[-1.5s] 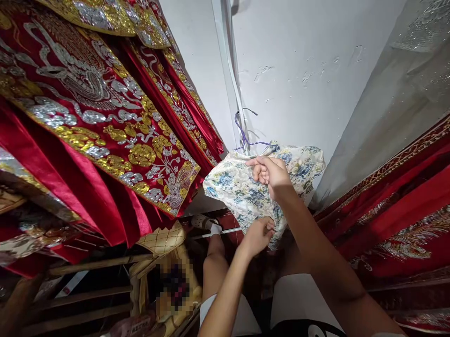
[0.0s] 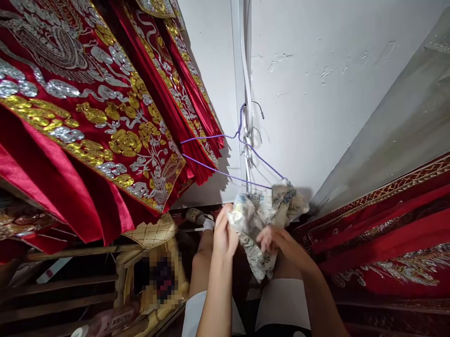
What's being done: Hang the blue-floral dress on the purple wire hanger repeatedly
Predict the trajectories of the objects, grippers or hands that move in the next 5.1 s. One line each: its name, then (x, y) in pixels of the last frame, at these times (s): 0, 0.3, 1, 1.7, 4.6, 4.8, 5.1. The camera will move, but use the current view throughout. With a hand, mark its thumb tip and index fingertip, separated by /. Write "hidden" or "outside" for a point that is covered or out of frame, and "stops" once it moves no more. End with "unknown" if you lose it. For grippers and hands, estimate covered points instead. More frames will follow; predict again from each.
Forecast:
blue-floral dress: (259, 221) (268, 253) (247, 232) (252, 208) (246, 213) (242, 206) (244, 207)
purple wire hanger: (238, 154) (238, 154) (238, 154) (238, 154) (276, 146) (253, 134) (256, 147)
left hand: (231, 211)/(235, 216) (271, 239)/(280, 241) (220, 224)/(213, 233) (216, 177)/(218, 168) unknown
right hand: (264, 234)/(263, 250) (264, 209)/(261, 224) (265, 181)/(255, 175) (296, 177)/(307, 147) (298, 190)/(307, 166) (284, 178)/(292, 151) (275, 214)/(280, 196)

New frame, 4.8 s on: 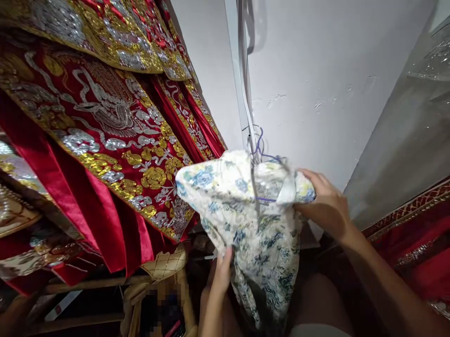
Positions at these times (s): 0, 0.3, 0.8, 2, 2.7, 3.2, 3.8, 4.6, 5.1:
blue-floral dress: (255, 229) (257, 231) (257, 237) (272, 233) (266, 219) (265, 220) (266, 226) (263, 222) (290, 287)
purple wire hanger: (259, 159) (263, 170) stops
left hand: (227, 246)/(230, 237) (251, 262)/(243, 251) (275, 286)/(267, 260) (278, 304)/(276, 293) (274, 277)/(276, 290) (286, 276)/(287, 286) (256, 202)/(259, 203) (204, 227)/(204, 224) (276, 249)/(283, 260)
right hand: (294, 199)/(298, 172) (290, 238)/(292, 217) (280, 258)/(290, 275) (282, 297)/(291, 326) (274, 268)/(277, 285) (285, 195)/(279, 206) (265, 208)/(271, 223) (271, 247)/(275, 262) unknown

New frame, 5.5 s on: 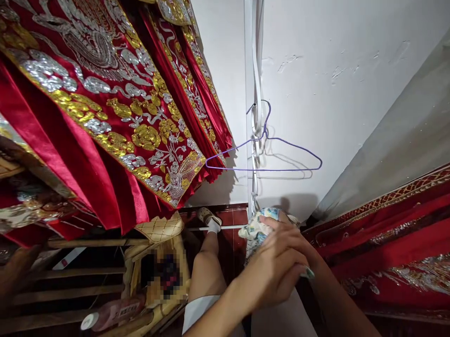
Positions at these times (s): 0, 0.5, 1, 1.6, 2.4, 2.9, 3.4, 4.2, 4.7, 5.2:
blue-floral dress: (263, 232) (257, 250) (249, 226) (267, 202) (258, 208) (257, 207) (256, 207) (252, 181) (261, 187) (286, 212)
purple wire hanger: (263, 152) (263, 152) (263, 152) (263, 152) (271, 147) (267, 145) (264, 143) (266, 125) (272, 126) (261, 133)
left hand: (298, 264)/(310, 267) (241, 238)/(232, 244) (215, 221)/(215, 223) (221, 188)/(225, 182) (223, 169)/(227, 172) unknown
right hand: (273, 231)/(264, 224) (253, 231)/(258, 233) (278, 182)/(267, 174) (311, 186)/(302, 182) (317, 179)/(344, 146) unknown

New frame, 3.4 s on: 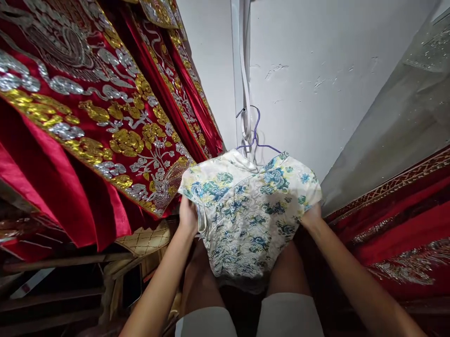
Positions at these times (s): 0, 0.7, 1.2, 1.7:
blue-floral dress: (249, 212) (244, 186) (253, 192) (278, 217)
purple wire hanger: (255, 148) (256, 131) (262, 132) (252, 138)
left hand: (185, 185)/(200, 180) (206, 182)/(167, 157) (216, 175)/(202, 141) (233, 175)/(237, 173)
right hand: (317, 178)/(295, 177) (326, 164)/(309, 156) (338, 181)/(319, 166) (304, 198)/(286, 172)

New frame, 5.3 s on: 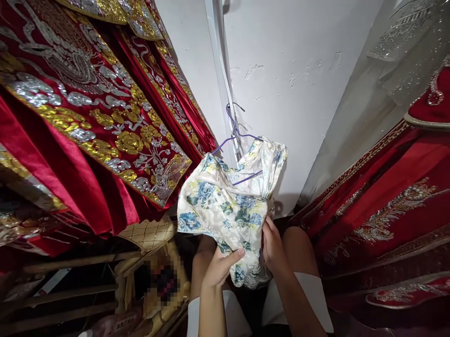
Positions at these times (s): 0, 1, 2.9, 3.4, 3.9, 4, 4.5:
blue-floral dress: (238, 208) (240, 186) (251, 193) (257, 217) (259, 236) (260, 239) (236, 213)
left hand: (242, 248)/(238, 228) (265, 222)/(263, 231) (190, 197)/(191, 202) (247, 215)/(250, 222) (239, 202)/(246, 188) (240, 211)/(259, 205) (214, 204)/(203, 205)
right hand: (258, 216)/(252, 217) (255, 174)/(254, 183) (255, 208)/(257, 219) (255, 201)/(246, 208) (243, 211)/(245, 215) (246, 230)/(250, 228) (253, 166)/(242, 155)

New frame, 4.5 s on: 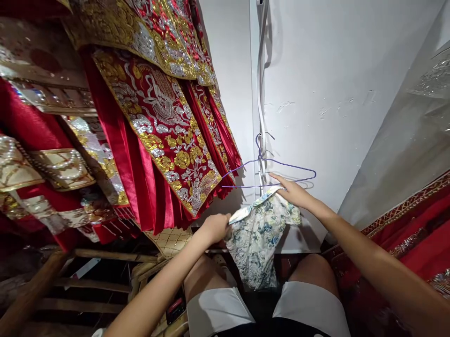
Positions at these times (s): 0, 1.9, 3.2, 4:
blue-floral dress: (259, 236) (265, 222) (260, 219) (256, 214)
purple wire hanger: (263, 169) (261, 163) (288, 163) (264, 165)
left hand: (237, 222)/(226, 221) (206, 184)/(219, 183) (227, 198)/(238, 200) (254, 248)/(250, 236)
right hand: (279, 189)/(268, 177) (328, 176)/(314, 184) (304, 203)/(310, 176) (265, 235)/(267, 252)

